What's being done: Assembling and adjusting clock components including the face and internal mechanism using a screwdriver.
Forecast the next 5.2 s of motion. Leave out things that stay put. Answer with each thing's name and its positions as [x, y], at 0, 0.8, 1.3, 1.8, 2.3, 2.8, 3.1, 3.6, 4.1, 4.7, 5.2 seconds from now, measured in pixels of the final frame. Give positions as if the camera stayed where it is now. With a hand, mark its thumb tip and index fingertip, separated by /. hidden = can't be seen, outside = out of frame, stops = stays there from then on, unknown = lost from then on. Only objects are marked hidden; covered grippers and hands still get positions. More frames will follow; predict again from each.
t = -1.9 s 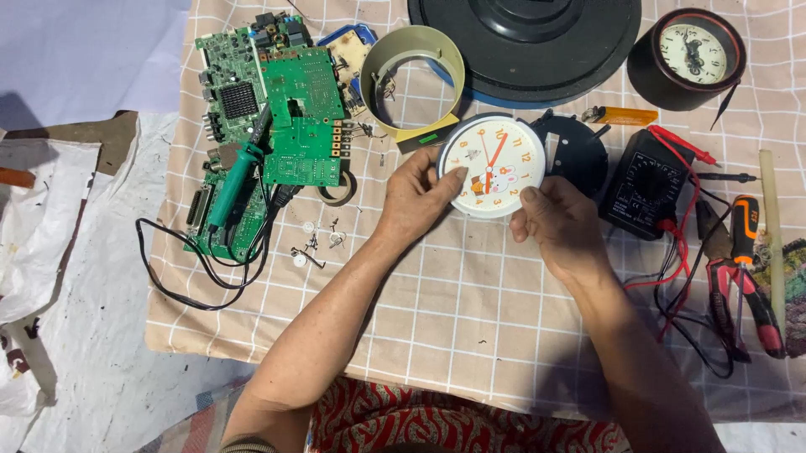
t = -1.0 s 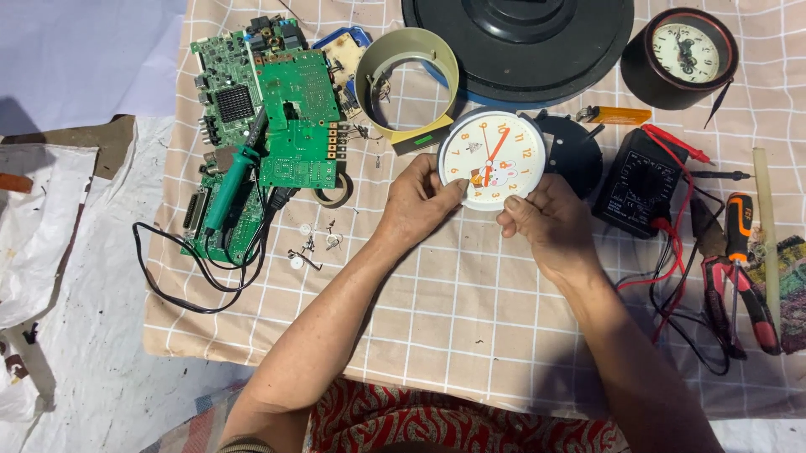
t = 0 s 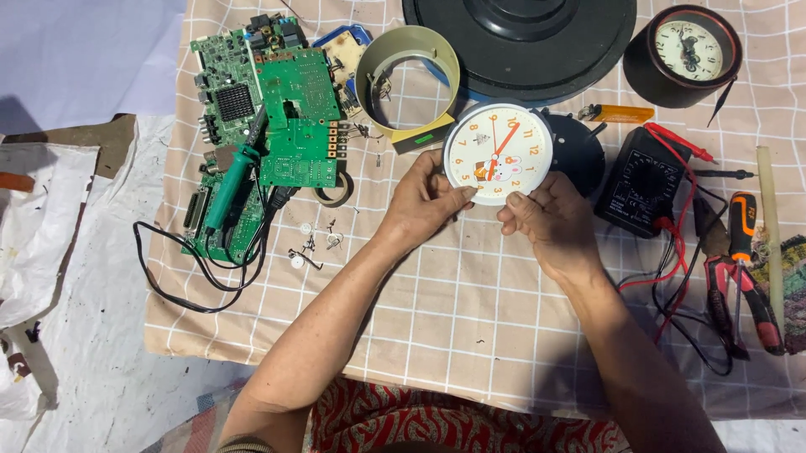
left hand: [472, 192]/[459, 160] [470, 193]/[461, 162] [468, 185]/[464, 164] [471, 192]/[461, 167] [470, 191]/[462, 166] [472, 191]/[464, 170] [473, 185]/[464, 170] [471, 189]/[465, 173] [472, 187]/[465, 171] [471, 177]/[464, 167] [466, 175]/[460, 167]
right hand: [510, 190]/[521, 188] [512, 187]/[521, 191] [524, 182]/[526, 187] [531, 179]/[530, 184] [532, 180]/[533, 190] [531, 177]/[532, 187] [523, 181]/[529, 186] stops

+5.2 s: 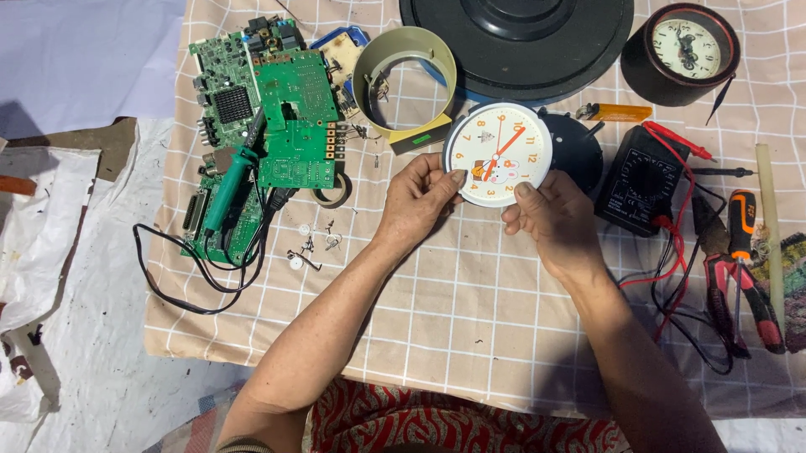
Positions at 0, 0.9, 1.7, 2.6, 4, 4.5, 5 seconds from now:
white-faced clock with black back: [497, 155] [501, 153] [495, 157] [460, 182] [477, 177] [473, 176] [467, 173]
orange and black screwdriver: [742, 240] [742, 240] [742, 240] [742, 240] [742, 240] [734, 245] [751, 209]
left hand: [463, 174]/[458, 167] [461, 174]/[455, 160] [498, 215]/[430, 124] [389, 153]/[475, 162] [406, 131]/[497, 171] [411, 144]/[495, 160] [407, 141]/[492, 158]
right hand: [519, 181]/[522, 188] [519, 182]/[525, 188] [507, 200]/[527, 214] [525, 206]/[529, 206] [598, 232]/[602, 223] [708, 284]/[727, 274] outside

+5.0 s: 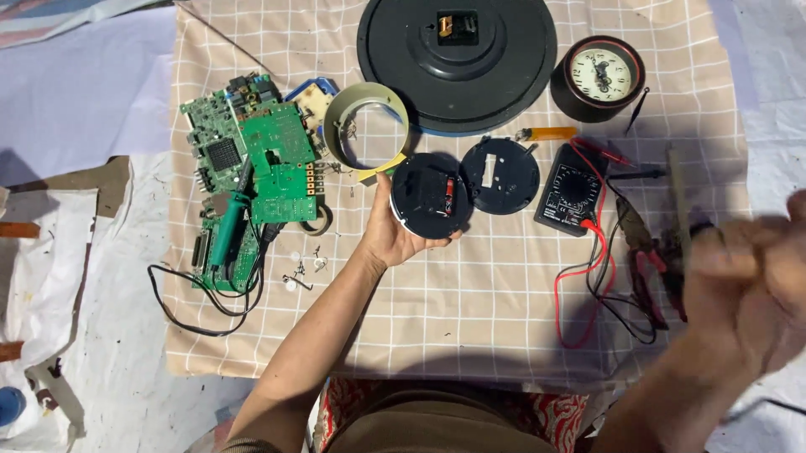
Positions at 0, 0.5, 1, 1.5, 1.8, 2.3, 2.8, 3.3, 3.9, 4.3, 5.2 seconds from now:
orange and black screwdriver: [644, 217] [605, 170] [593, 164] [553, 162] [537, 152] [534, 148] [514, 150] [503, 152] [491, 164] [487, 172] [501, 187]
right hand: [780, 245]/[794, 213] [491, 186]/[482, 181] [517, 185]/[561, 139] [509, 177]/[536, 149] [509, 165]/[622, 95] [511, 151]/[611, 100] [493, 160]/[577, 101] [484, 168]/[557, 107] [500, 173]/[541, 125] [497, 179]/[537, 134] [489, 206]/[547, 167]

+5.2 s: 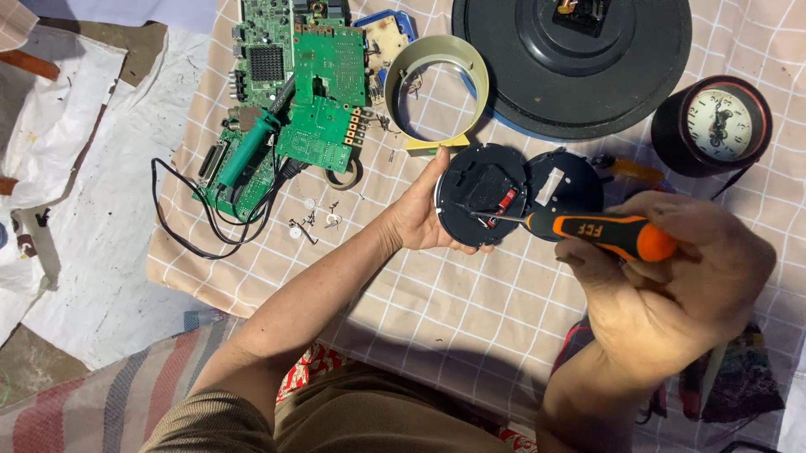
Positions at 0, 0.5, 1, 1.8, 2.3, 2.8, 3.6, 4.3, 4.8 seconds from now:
orange and black screwdriver: [579, 228] [570, 219] [571, 224] [552, 221] [539, 219] [548, 222] [561, 220] [555, 222] [562, 229]
right hand: [558, 246]/[651, 227] [589, 244]/[640, 206] [587, 240]/[637, 220] [569, 250]/[611, 215] [565, 246]/[589, 215] [566, 251]/[598, 208] [563, 242]/[612, 211] [562, 250]/[602, 223] [557, 249]/[603, 223]

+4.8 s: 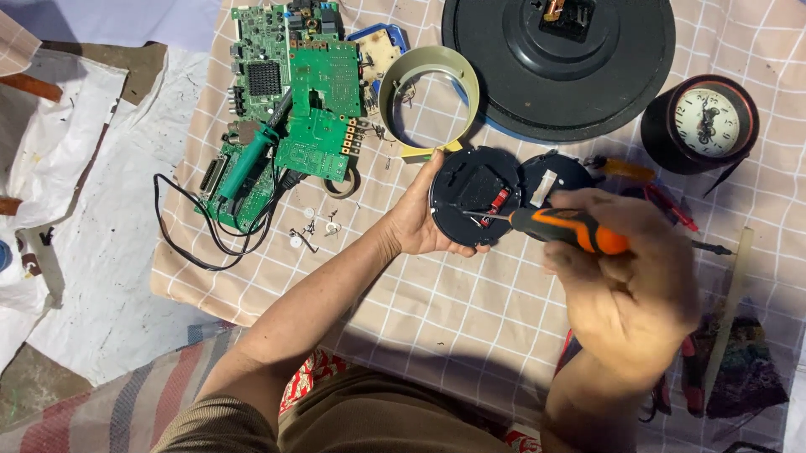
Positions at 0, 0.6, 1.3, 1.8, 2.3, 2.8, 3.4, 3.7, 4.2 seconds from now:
right hand: [546, 245]/[589, 219] [539, 244]/[602, 212] [551, 242]/[589, 214] [560, 239]/[599, 210] [560, 231]/[598, 200] [563, 246]/[594, 217] [557, 251]/[591, 217] [546, 246]/[599, 224] [552, 243]/[604, 211]

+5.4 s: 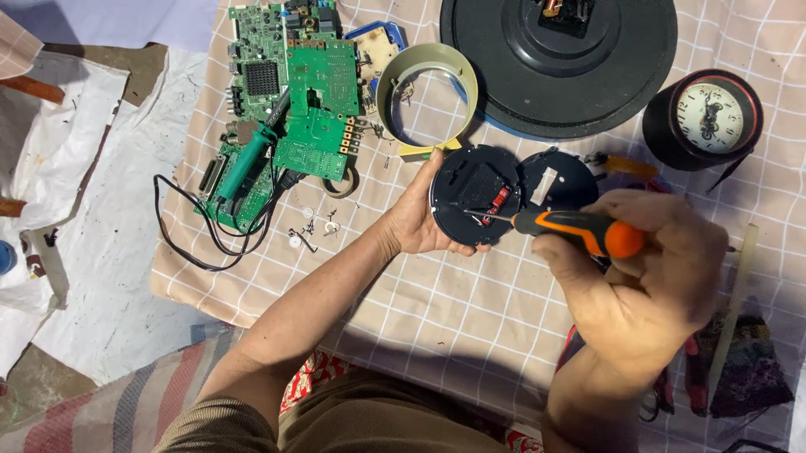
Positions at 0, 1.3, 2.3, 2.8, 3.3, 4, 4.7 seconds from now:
right hand: [539, 247]/[611, 219] [523, 247]/[588, 228] [544, 236]/[613, 209] [548, 233]/[623, 208] [540, 225]/[595, 204] [569, 236]/[635, 200] [562, 235]/[626, 206]

